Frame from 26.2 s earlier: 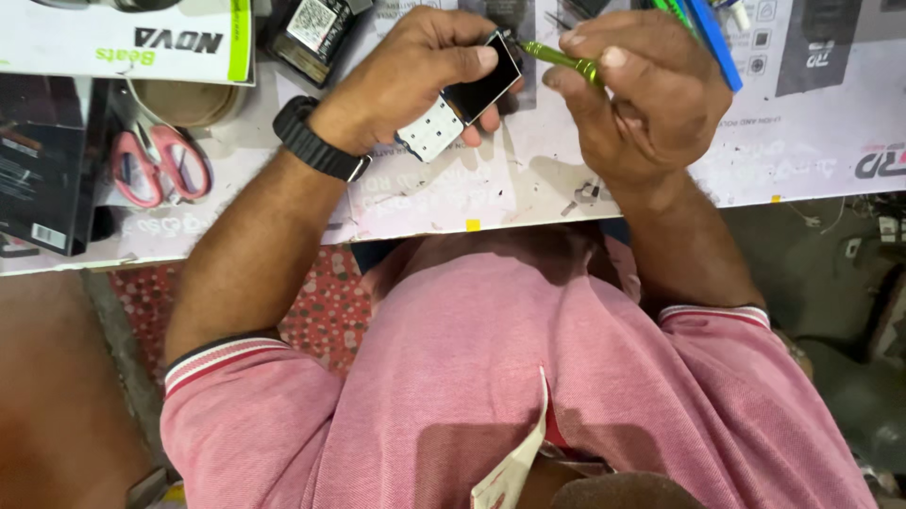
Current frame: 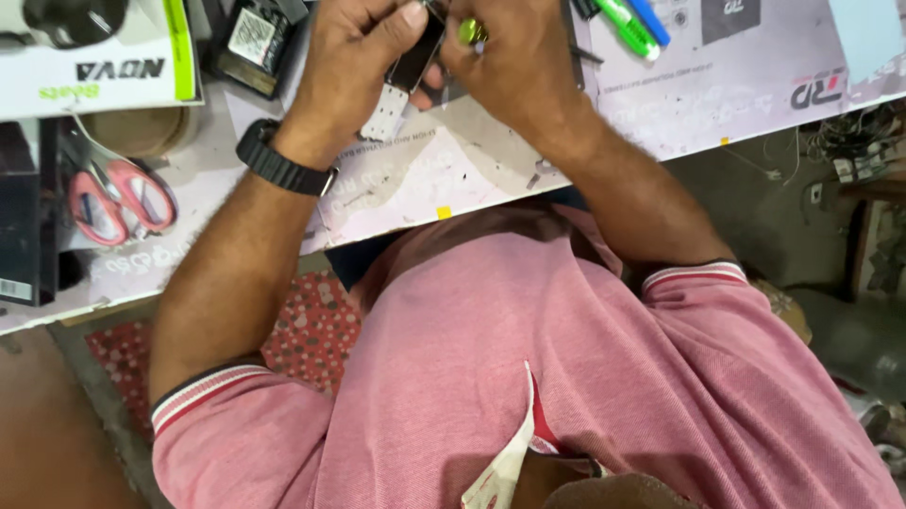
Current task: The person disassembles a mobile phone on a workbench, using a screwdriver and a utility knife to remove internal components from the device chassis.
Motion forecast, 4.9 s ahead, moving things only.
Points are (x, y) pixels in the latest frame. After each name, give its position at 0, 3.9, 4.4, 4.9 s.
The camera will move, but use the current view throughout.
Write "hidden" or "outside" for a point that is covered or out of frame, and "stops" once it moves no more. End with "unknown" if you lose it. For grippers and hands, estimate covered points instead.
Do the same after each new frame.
phone circuit board with screen and white keypad: (403, 75) hidden hidden (369, 104)

